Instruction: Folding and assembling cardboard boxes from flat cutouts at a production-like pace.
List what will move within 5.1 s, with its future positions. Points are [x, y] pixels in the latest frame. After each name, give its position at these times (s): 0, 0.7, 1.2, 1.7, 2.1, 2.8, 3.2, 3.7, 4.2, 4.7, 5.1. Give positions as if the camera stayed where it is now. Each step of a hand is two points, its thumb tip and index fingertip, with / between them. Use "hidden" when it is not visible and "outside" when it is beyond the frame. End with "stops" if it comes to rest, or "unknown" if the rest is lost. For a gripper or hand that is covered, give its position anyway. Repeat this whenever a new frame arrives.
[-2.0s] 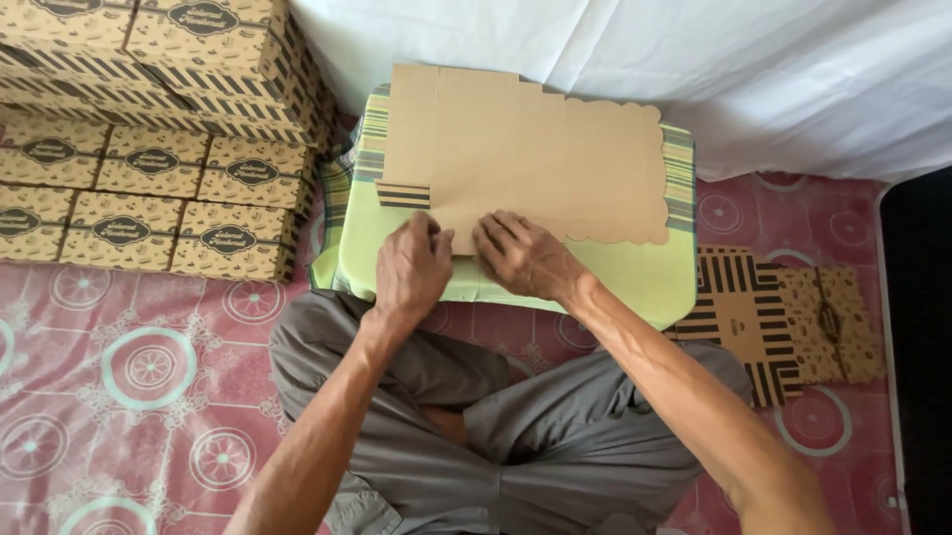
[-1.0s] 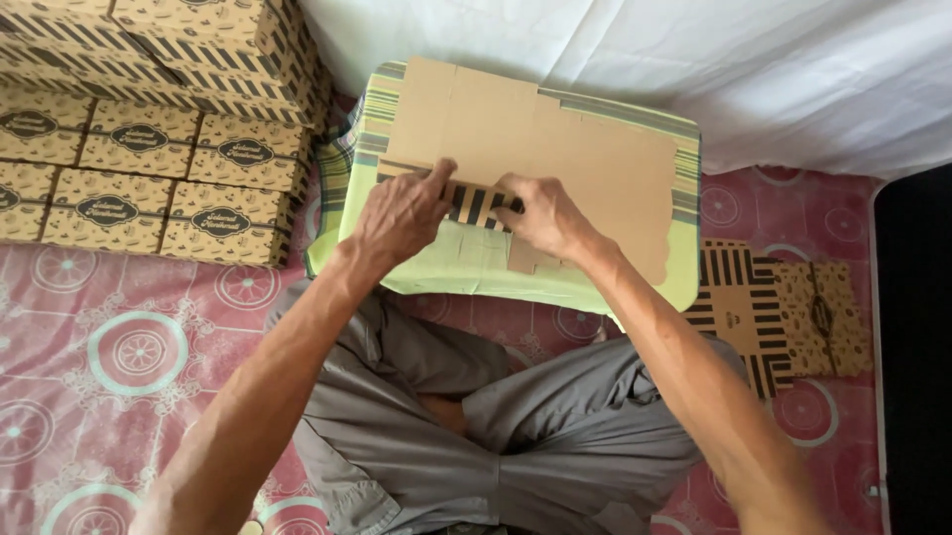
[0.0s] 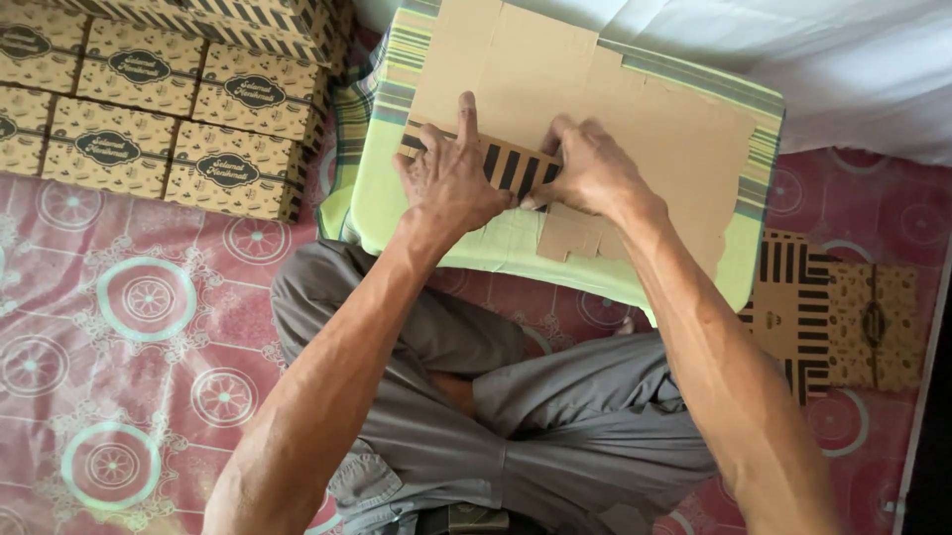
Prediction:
brown cardboard box cutout with striped flaps: [573, 137] [567, 137] [574, 146] [576, 145] [571, 141] [573, 130] [574, 133] [592, 123] [557, 122] [547, 123] [542, 118]
left hand: [513, 194]/[460, 92] [455, 162]/[403, 84] [538, 261]/[562, 210] [546, 253]/[569, 221] [552, 216]/[548, 177] [554, 205]/[531, 168] [533, 199]/[515, 184] [584, 212]/[592, 196] [576, 237]/[587, 209] [578, 220]/[565, 208] [579, 204]/[563, 205]
right hand: [533, 210]/[553, 160] [534, 212]/[558, 145] [583, 262]/[593, 225] [584, 253]/[583, 236] [594, 217]/[599, 200] [587, 223]/[614, 185] [641, 232]/[659, 197] [634, 263]/[653, 235] [614, 243]/[615, 244] [628, 217]/[626, 216] [646, 221]/[647, 217]

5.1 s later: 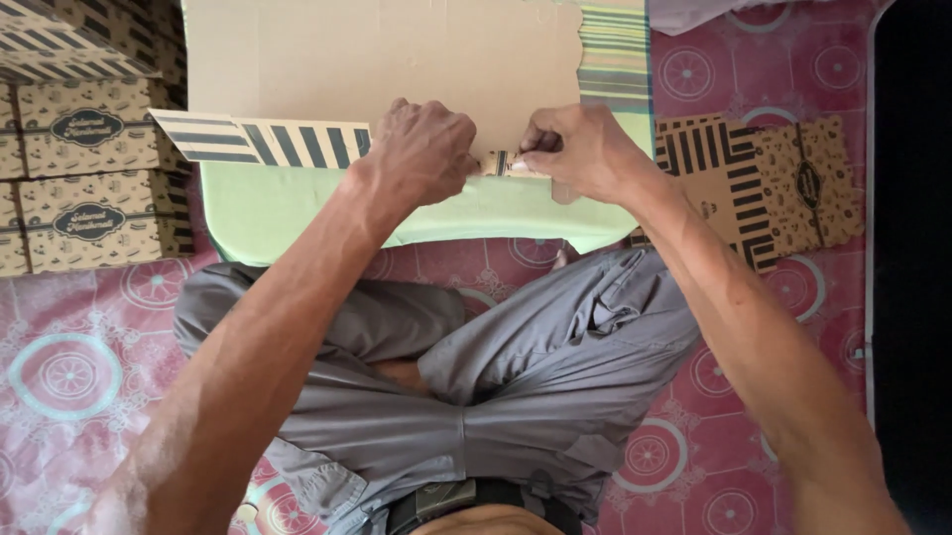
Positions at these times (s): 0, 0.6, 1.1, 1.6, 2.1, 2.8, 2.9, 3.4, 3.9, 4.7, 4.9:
brown cardboard box cutout with striped flaps: [384, 74] [382, 73] [381, 74] [378, 78] [378, 76] [385, 76] [384, 75] [383, 70] [389, 73] [404, 59] [405, 59]
left hand: [462, 158]/[446, 163] [505, 167]/[453, 146] [494, 164]/[462, 143] [460, 155]/[440, 145] [455, 167]/[427, 118] [515, 155]/[492, 119] [509, 155]/[497, 111] [515, 153]/[496, 104] [538, 157]/[498, 124] [495, 169]/[467, 119] [511, 120]/[483, 70]
right hand: [528, 160]/[531, 155] [531, 173]/[558, 149] [537, 175]/[556, 146] [533, 180]/[571, 152] [548, 180]/[570, 153] [576, 180]/[574, 170] [574, 168]/[580, 166] [569, 166]/[613, 148] [567, 172]/[609, 158] [577, 166]/[612, 154] [583, 158]/[627, 141]

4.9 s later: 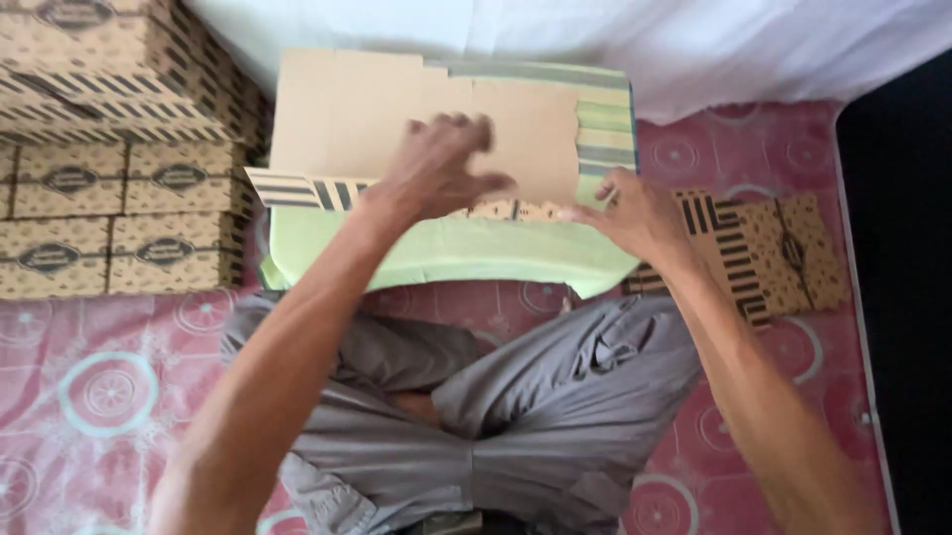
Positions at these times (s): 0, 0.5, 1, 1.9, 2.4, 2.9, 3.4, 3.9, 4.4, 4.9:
brown cardboard box cutout with striped flaps: [424, 137] [403, 152] [412, 156] [419, 187] [469, 211] [471, 225] [465, 219] [462, 210] stops
left hand: [507, 184]/[484, 147] [259, 129]/[234, 132] [297, 96]/[263, 48] [262, 118]/[265, 117] [327, 172]/[312, 124] [354, 186]/[342, 151] [348, 178]/[350, 155] [356, 178]/[363, 155] [341, 181]/[345, 176] [343, 214]/[358, 174]
right hand: [566, 215]/[604, 204] [519, 194]/[524, 168] [491, 141]/[493, 93] [493, 151]/[497, 115] [435, 164]/[425, 122] [395, 181]/[376, 129] [401, 177]/[393, 139] [395, 171]/[394, 149] stops

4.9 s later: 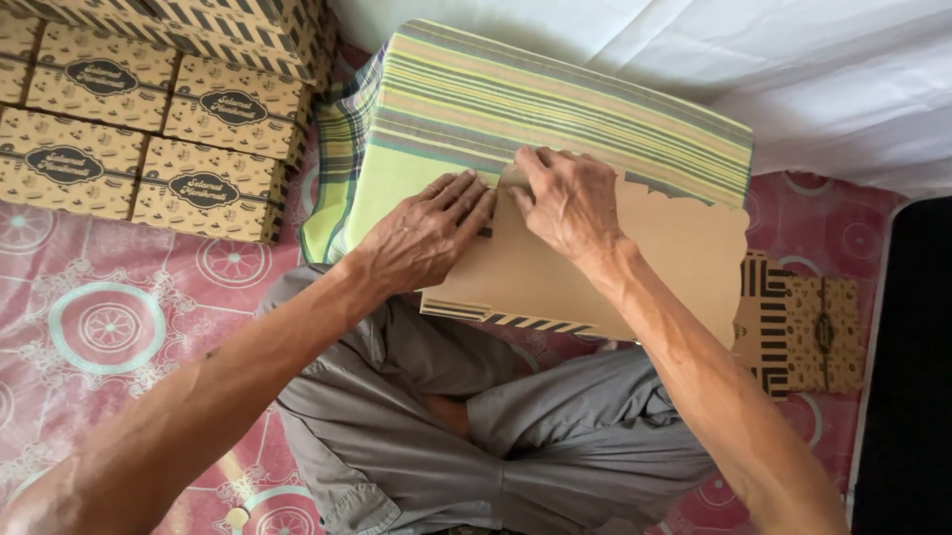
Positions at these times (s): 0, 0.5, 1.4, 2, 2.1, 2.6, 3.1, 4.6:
brown cardboard box cutout with striped flaps: [583, 248] [578, 259] [579, 258] [577, 269] [576, 270] [583, 269] [579, 260] [589, 270]
left hand: [462, 225]/[494, 188] [461, 247]/[489, 198] [464, 248]/[486, 194] [453, 247]/[489, 195] [454, 250]/[497, 194] [506, 245]/[518, 196] [504, 262]/[516, 200] [525, 240]/[548, 196]
right hand: [516, 192]/[526, 168] [542, 197]/[557, 165] [560, 201]/[575, 187] [544, 231]/[536, 211] [544, 233]/[535, 214] [540, 237]/[537, 218] [580, 262]/[548, 209] [597, 283]/[579, 224]

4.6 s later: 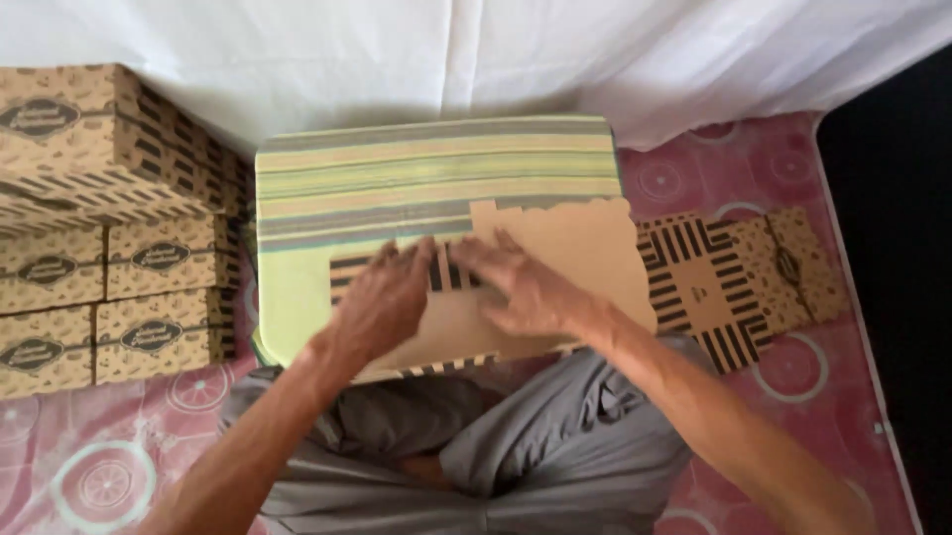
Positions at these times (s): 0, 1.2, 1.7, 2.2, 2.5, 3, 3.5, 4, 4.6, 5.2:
brown cardboard box cutout with striped flaps: [488, 294] [384, 320] [388, 322] [382, 322] [385, 318] [382, 324] [389, 314] [383, 315] [388, 312] [399, 323]
left hand: [425, 284]/[429, 237] [392, 256]/[388, 206] [400, 256]/[390, 235] [389, 282]/[394, 258] [422, 318]/[409, 265] [377, 283]/[390, 246] [408, 324]/[401, 256] [403, 325]/[400, 257] [414, 213]/[400, 225] [448, 250]/[443, 226]
right hand: [490, 306]/[455, 256] [478, 258]/[482, 241] [466, 252]/[479, 232] [433, 253]/[451, 229] [437, 247]/[422, 212] [434, 285]/[411, 262] [428, 292]/[395, 257] [429, 292]/[396, 257] [502, 240]/[487, 201] [503, 245]/[498, 227]

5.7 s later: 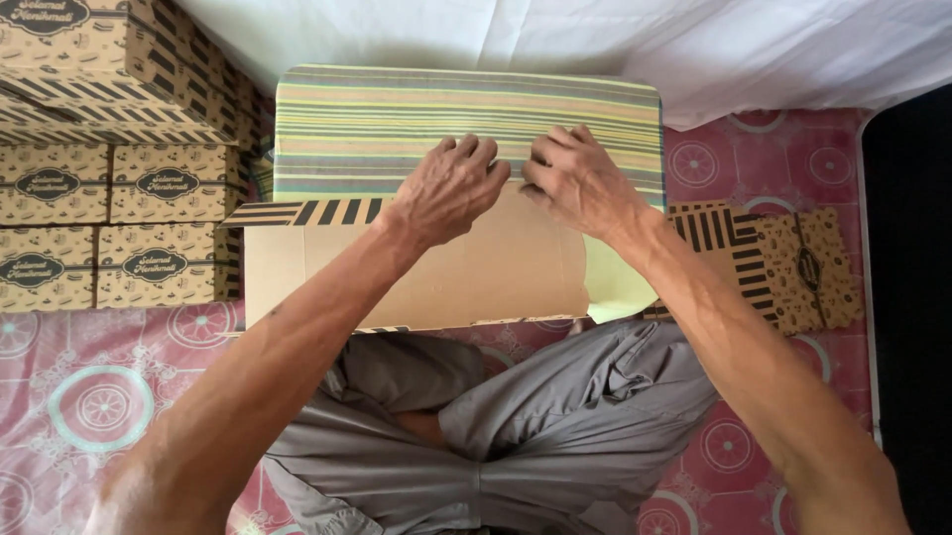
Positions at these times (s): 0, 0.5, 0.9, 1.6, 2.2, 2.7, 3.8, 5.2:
left hand: [472, 181]/[481, 177] [467, 205]/[476, 209] [469, 251]/[486, 197] [481, 235]/[488, 188] [483, 235]/[504, 188] [489, 241]/[502, 197] [507, 243]/[516, 193] [310, 222]/[291, 215]
right hand: [521, 185]/[537, 183] [519, 191]/[528, 196] [516, 229]/[498, 198] [555, 220]/[549, 188] [558, 230]/[542, 195] [558, 230]/[535, 199] [560, 248]/[528, 208] [538, 210]/[538, 193]

